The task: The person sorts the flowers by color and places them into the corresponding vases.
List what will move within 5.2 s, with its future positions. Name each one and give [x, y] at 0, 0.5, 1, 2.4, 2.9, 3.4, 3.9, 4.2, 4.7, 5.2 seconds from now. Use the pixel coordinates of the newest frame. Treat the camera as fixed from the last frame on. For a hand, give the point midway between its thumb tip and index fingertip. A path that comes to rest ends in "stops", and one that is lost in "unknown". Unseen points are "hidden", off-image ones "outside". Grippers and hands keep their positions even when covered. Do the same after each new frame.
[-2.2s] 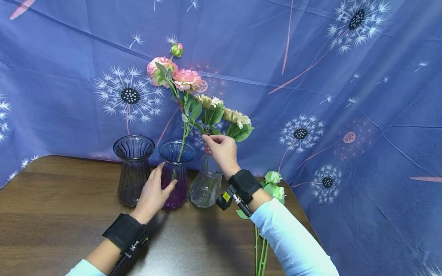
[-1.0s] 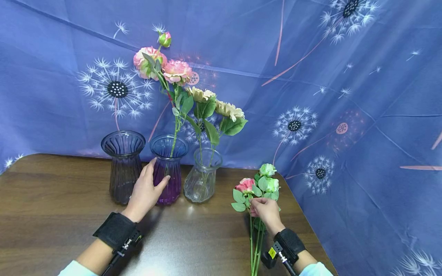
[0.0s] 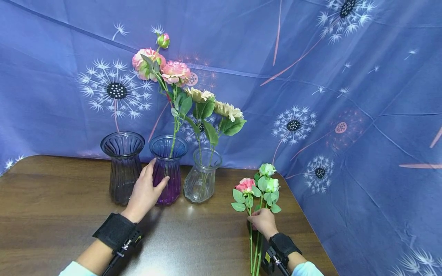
pink rose with short stem: [249, 210] [249, 210] [250, 203] [256, 137] [233, 108] [220, 89] [205, 90] [200, 91] [193, 103] [182, 116]
right hand: [254, 222] [255, 222] [255, 214] [256, 143] [233, 115] [219, 97] [204, 97] [198, 99] [193, 109] [183, 125]

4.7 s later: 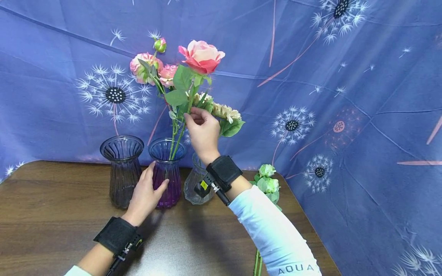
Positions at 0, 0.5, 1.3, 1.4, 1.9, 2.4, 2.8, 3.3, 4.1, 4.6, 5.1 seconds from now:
pink rose with short stem: [190, 105] [180, 119] [165, 147] stops
pale green rose with leafy stem: [262, 182] [262, 182] [262, 182] [262, 182] [262, 182] [262, 182] [262, 182] [262, 182] [262, 182] [259, 202] [259, 199]
right hand: [190, 111] [181, 127] [176, 138] [176, 138] [189, 138] [220, 153] [253, 175] [270, 198] [268, 212] [265, 214] [264, 215]

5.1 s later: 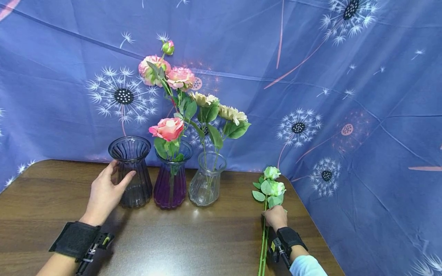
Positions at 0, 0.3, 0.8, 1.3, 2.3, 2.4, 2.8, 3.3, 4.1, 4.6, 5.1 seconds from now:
pale green rose with leafy stem: [266, 203] [265, 202] [266, 192] [278, 165] [216, 67] [208, 58] [190, 32] [169, 25] [144, 53] [136, 68] [129, 85]
right hand: [269, 218] [269, 216] [271, 200] [279, 168] [216, 75] [208, 66] [187, 39] [167, 32] [142, 60] [136, 76] [132, 91]

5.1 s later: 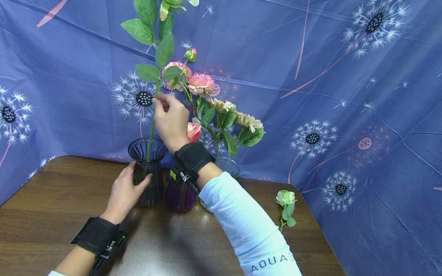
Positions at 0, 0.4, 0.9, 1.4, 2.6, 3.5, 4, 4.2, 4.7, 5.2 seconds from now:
pale green rose with leafy stem: [157, 90] [153, 100] [153, 108] [151, 113] [149, 116] [144, 112] stops
right hand: [156, 95] [153, 105] [153, 114] [150, 121] [150, 125] [182, 114] [220, 125] [228, 130] [249, 146] [270, 170]

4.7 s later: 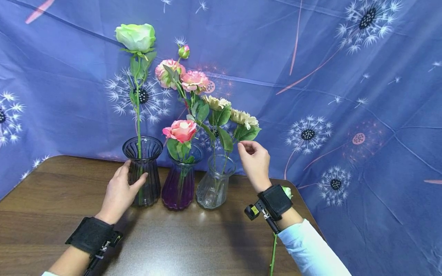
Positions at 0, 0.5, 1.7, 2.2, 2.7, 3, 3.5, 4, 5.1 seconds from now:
pale green rose with thorny stem: [276, 237] [276, 237] [276, 237] [278, 219] [279, 219] [285, 215] [293, 191] [295, 158] [252, 120]
right hand: [244, 144] [265, 167] [288, 226] [284, 229] [283, 228] [290, 223] [295, 198] [292, 164] [250, 124]

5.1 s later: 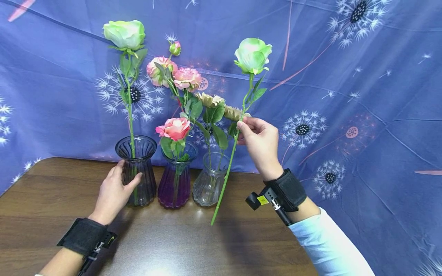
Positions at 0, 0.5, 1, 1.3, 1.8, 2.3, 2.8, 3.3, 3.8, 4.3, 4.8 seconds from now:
pale green rose with thorny stem: [242, 115] [225, 97] [212, 91] [211, 87] [206, 75] [199, 45] [182, 31] [168, 36] [162, 52] [156, 68] [151, 91]
right hand: [243, 121] [225, 103] [212, 97] [211, 92] [205, 78] [196, 50] [181, 33] [168, 39] [161, 52] [156, 72] [152, 93]

